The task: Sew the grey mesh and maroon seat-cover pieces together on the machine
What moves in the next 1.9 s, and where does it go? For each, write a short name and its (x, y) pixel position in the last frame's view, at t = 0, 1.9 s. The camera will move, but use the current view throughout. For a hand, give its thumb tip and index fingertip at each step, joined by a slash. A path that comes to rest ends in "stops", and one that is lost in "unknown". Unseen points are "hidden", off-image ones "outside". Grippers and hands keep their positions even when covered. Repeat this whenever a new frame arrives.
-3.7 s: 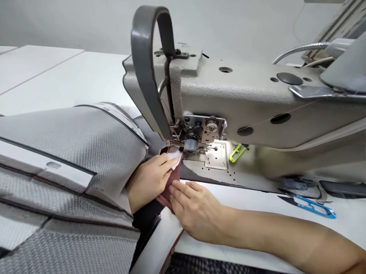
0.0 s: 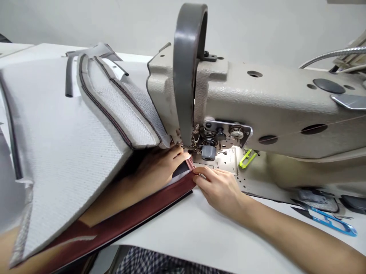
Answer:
grey mesh and maroon seat cover: (80, 148) (68, 154)
left hand: (174, 161)/(187, 158) (171, 201)/(177, 183)
right hand: (203, 178)/(197, 182) (195, 173)/(189, 172)

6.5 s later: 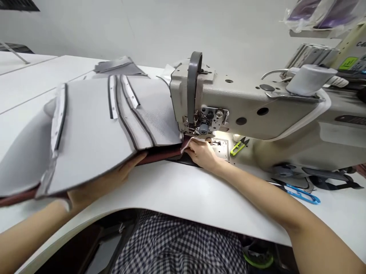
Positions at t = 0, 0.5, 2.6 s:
grey mesh and maroon seat cover: (97, 137) (105, 130) (110, 127)
left hand: (127, 173)/(146, 159) (166, 164)/(181, 158) (131, 170)/(147, 163)
right hand: (189, 150)/(184, 150) (193, 160)/(188, 155) (186, 158)/(183, 159)

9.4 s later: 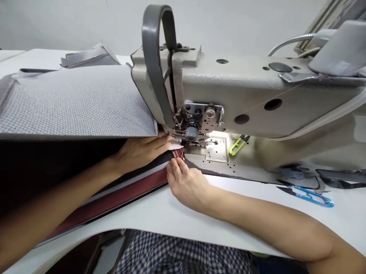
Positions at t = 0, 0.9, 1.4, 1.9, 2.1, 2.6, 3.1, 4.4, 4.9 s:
grey mesh and maroon seat cover: (80, 137) (95, 130) (106, 125) (104, 127) (100, 129) (100, 125) (104, 126) (103, 119) (107, 117)
left hand: (160, 148)/(171, 147) (175, 153)/(176, 160) (174, 148)/(178, 152) (174, 144)/(180, 146) (174, 145)/(180, 148) (177, 148)/(179, 155) (177, 147)/(182, 148) (175, 152)/(179, 156) unknown
right hand: (176, 178)/(169, 165) (181, 169)/(175, 166) (182, 172)/(174, 162) (181, 168)/(176, 163) (181, 169)/(176, 163) (176, 178)/(179, 165) (172, 177)/(178, 160) (161, 182)/(173, 167) (157, 184)/(166, 160)

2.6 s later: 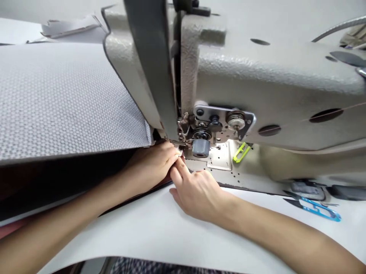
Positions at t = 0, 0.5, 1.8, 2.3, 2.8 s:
grey mesh and maroon seat cover: (71, 126) (77, 127) (77, 116) (83, 113) (68, 109)
left hand: (176, 155)/(178, 163) (176, 154)/(181, 154) (172, 159)/(177, 162) unknown
right hand: (173, 190)/(176, 173) (168, 189)/(175, 167) (154, 195)/(169, 175) (150, 198)/(162, 168) (157, 190)/(163, 163)

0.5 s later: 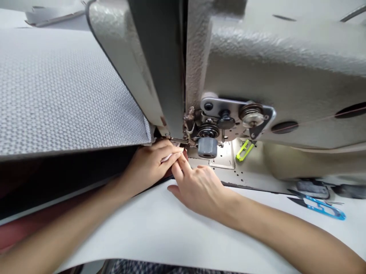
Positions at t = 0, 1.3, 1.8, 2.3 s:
grey mesh and maroon seat cover: (69, 122) (69, 110) (76, 107) (59, 102)
left hand: (177, 152)/(182, 151) (173, 157)/(178, 160) unknown
right hand: (169, 188)/(176, 165) (155, 193)/(170, 173) (150, 197)/(162, 165) (157, 188)/(163, 160)

